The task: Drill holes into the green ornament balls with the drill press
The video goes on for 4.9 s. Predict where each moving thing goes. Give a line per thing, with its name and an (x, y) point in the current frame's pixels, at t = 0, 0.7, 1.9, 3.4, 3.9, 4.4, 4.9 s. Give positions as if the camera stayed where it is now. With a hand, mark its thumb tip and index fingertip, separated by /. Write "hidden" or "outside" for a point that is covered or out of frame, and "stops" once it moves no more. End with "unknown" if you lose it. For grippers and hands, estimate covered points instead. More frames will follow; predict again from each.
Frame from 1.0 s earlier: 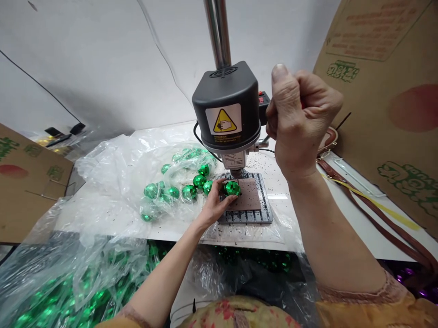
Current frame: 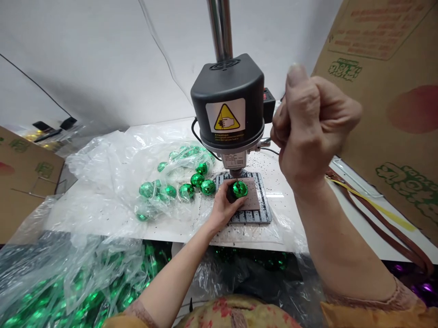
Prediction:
drill press feed lever: (272, 138) (267, 148) hidden (269, 145) (268, 143) (270, 144) (273, 142)
shiny green ornament ball: (208, 187) (208, 187) (208, 187) (208, 187) (210, 185) (220, 185) (231, 184)
right hand: (292, 64)/(286, 127) (284, 137)/(291, 178) unknown

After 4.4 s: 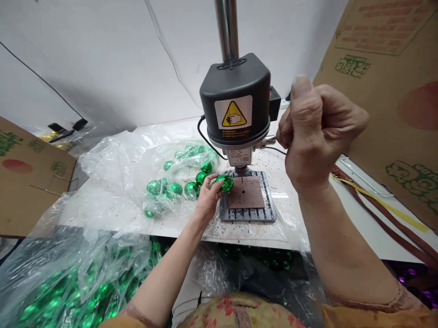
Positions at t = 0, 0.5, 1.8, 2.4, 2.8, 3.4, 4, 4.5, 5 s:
shiny green ornament ball: (224, 183) (236, 182) (244, 186) (244, 186) (244, 186) (243, 186) (240, 187) (272, 264) hidden
left hand: (223, 178)/(218, 174) (237, 181)/(230, 174) (249, 195)/(240, 181) (249, 196)/(240, 181) (250, 195)/(240, 180) (249, 195)/(240, 181) (248, 194)/(238, 181) (270, 286)/(286, 285) (209, 182)/(211, 173)
right hand: (299, 81)/(291, 135) (296, 79)/(294, 135) (304, 98)/(292, 150) (292, 138)/(296, 176) (291, 149)/(301, 180) (293, 165)/(293, 185) (293, 96)/(291, 147) (294, 91)/(299, 143) (294, 92)/(295, 145)

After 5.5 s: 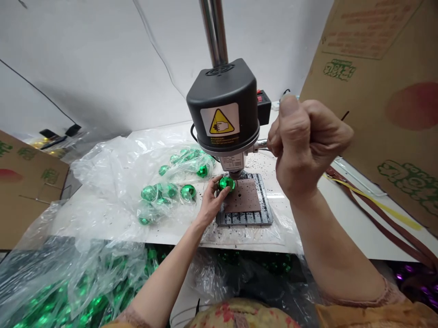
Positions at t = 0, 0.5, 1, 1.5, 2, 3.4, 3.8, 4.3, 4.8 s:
shiny green ornament ball: (227, 184) (237, 189) (241, 190) (240, 189) (239, 189) (271, 267) hidden hidden hidden
shiny green ornament ball: (188, 193) (188, 193) (188, 193) (188, 193) (188, 193) (188, 193) (186, 192) (212, 187) (226, 184)
left hand: (229, 186)/(224, 176) (239, 195)/(233, 181) (245, 197)/(238, 182) (246, 197)/(239, 182) (246, 198)/(238, 181) (272, 290)/(286, 284) (204, 196)/(210, 191) (212, 188)/(209, 178) (225, 181)/(220, 175)
right hand: (284, 99)/(283, 147) (283, 98)/(287, 152) (282, 106)/(288, 153) (284, 143)/(292, 180) (280, 159)/(294, 188) (280, 102)/(296, 152) (279, 103)/(291, 153) (282, 107)/(285, 153) (283, 111)/(286, 155)

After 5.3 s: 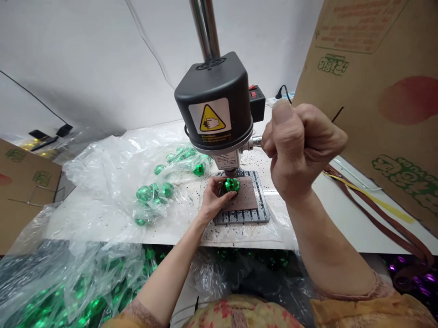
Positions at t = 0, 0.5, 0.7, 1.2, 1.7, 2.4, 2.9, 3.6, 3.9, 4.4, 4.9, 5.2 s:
drill press feed lever: (261, 140) (261, 141) (261, 142) (260, 142) (259, 145) (260, 149) (261, 152) (259, 145) (255, 143) (255, 141) (258, 143) (260, 143)
shiny green ornament ball: (231, 186) (235, 188) (234, 189) (236, 188) (233, 188) (232, 188) (232, 189) (270, 269) hidden hidden hidden hidden
shiny green ornament ball: (198, 169) (198, 169) (198, 169) (198, 169) (198, 169) (198, 169) (198, 169) (198, 169) (198, 169) (200, 166) (204, 177) (228, 186)
left hand: (236, 192)/(225, 180) (239, 195)/(230, 181) (240, 195)/(231, 181) (243, 197)/(233, 181) (243, 198)/(233, 183) (243, 198)/(232, 183) (243, 198)/(232, 183) (270, 280)/(283, 278) (239, 234)/(246, 230) (204, 168)/(199, 164) (206, 173)/(202, 169) (231, 189)/(224, 178)
right hand: (274, 106)/(287, 156) (274, 104)/(284, 155) (274, 106)/(283, 155) (276, 123)/(282, 163) (275, 145)/(289, 179) (270, 162)/(289, 187) (266, 170)/(289, 192) (274, 92)/(290, 147) (273, 95)/(283, 148) (272, 97)/(280, 149) (274, 102)/(278, 151) (275, 102)/(281, 151)

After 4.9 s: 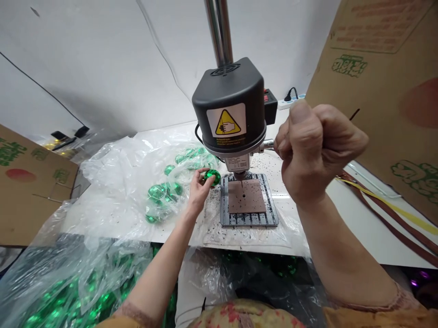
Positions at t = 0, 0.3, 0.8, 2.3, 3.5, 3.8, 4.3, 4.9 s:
shiny green ornament ball: (212, 178) (237, 187) (244, 190) (245, 190) (240, 196) (282, 275) hidden hidden
left hand: (215, 174)/(210, 169) (239, 190)/(232, 180) (248, 198)/(240, 182) (251, 199)/(243, 182) (248, 202)/(237, 187) (277, 283)/(291, 275) (208, 177)/(207, 178) (214, 174)/(208, 172)
right hand: (293, 105)/(293, 153) (293, 106)/(296, 154) (290, 102)/(301, 152) (286, 159)/(302, 188) (290, 109)/(299, 157) (293, 108)/(302, 157) (292, 108)/(298, 157) (292, 113)/(301, 160)

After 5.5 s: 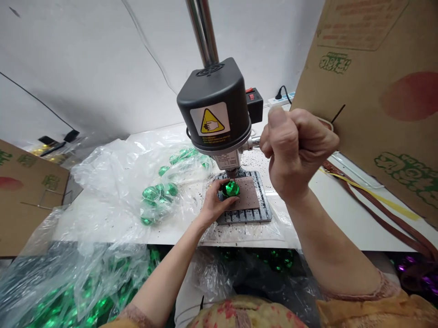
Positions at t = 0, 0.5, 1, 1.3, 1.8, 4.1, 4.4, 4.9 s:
shiny green ornament ball: (206, 162) (206, 162) (206, 162) (206, 162) (206, 162) (203, 165) (208, 182) (216, 184)
left hand: (238, 196)/(230, 180) (245, 195)/(234, 181) (245, 196)/(235, 182) (244, 196)/(235, 182) (245, 196)/(235, 182) (210, 163)/(207, 161) (205, 191)/(210, 176) (218, 185)/(217, 174)
right hand: (270, 109)/(282, 157) (267, 102)/(284, 153) (275, 135)/(281, 172) (273, 146)/(287, 175) (269, 157)/(288, 184) (268, 107)/(276, 150) stops

